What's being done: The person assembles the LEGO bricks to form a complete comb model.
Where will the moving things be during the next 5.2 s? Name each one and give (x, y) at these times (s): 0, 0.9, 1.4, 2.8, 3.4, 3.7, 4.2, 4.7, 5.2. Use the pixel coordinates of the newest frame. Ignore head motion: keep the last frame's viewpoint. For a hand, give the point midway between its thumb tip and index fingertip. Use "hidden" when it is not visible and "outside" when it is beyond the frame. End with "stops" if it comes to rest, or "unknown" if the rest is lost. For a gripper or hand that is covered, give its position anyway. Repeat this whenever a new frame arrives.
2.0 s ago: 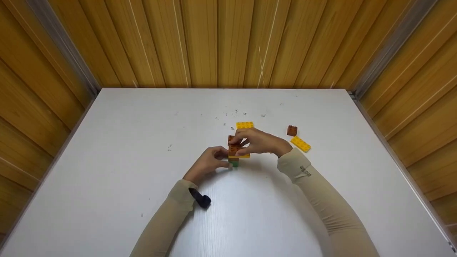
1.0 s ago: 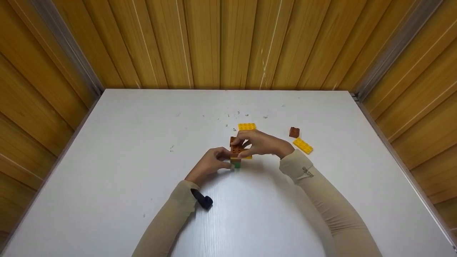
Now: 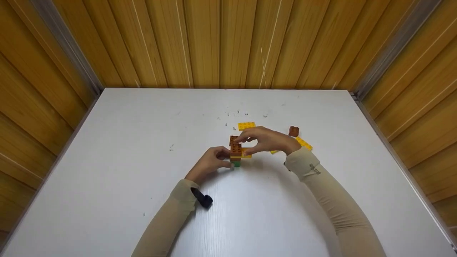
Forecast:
yellow flat LEGO plate: (275, 151) (275, 151) (275, 151) (277, 146) (277, 147) (276, 147) (275, 146) (272, 143) (267, 141)
right hand: (244, 151) (267, 148) (275, 147) (278, 151) (277, 152) (276, 152) (275, 151) (273, 147) (267, 145)

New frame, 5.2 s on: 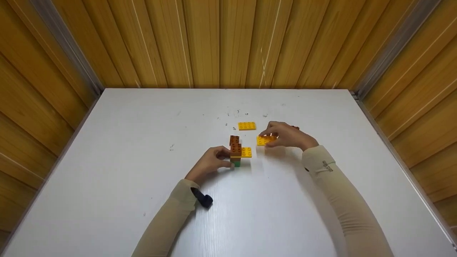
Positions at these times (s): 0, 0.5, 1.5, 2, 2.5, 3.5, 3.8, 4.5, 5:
yellow flat LEGO plate: (266, 141) (261, 139) (247, 141) (244, 143) (242, 146) stops
right hand: (266, 145) (261, 143) (248, 146) (244, 148) (242, 149) stops

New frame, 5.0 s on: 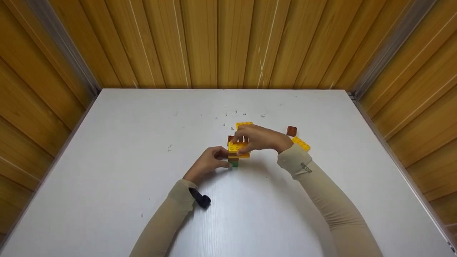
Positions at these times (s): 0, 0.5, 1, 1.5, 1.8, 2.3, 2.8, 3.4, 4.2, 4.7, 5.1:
right hand: (240, 152) (240, 151) (240, 147) (251, 136) (259, 131) (271, 125) (283, 126) (292, 133) (292, 135) (291, 135) (288, 136)

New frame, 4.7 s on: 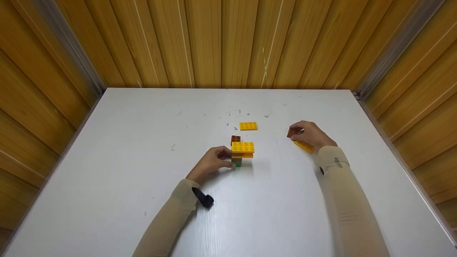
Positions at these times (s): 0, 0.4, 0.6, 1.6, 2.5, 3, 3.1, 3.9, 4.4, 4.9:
brown square LEGO brick: (292, 133) (289, 133) (287, 134) (274, 134) (263, 133) (259, 132) (258, 131) (246, 135) (242, 138) (239, 142)
right hand: (295, 135) (291, 136) (290, 136) (276, 137) (265, 136) (261, 135) (260, 135) (249, 139) (245, 143) (241, 146)

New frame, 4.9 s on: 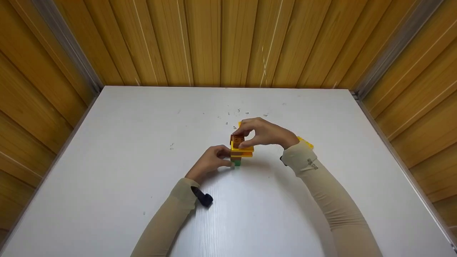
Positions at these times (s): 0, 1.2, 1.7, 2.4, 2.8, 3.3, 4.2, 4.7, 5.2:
right hand: (241, 145) (240, 147) (240, 148) (241, 147) (240, 147) (241, 134) (254, 122) stops

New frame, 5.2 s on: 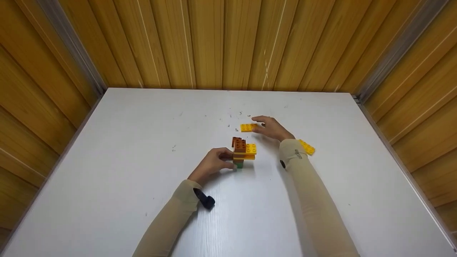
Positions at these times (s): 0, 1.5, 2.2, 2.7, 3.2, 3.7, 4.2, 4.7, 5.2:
yellow flat LEGO plate: (249, 128) (252, 130) (254, 130) (255, 126) (256, 125) (255, 126) (251, 130) (247, 138) (247, 140)
right hand: (256, 126) (256, 133) (257, 133) (258, 130) (259, 129) (257, 131) (254, 137) (251, 144) (251, 147)

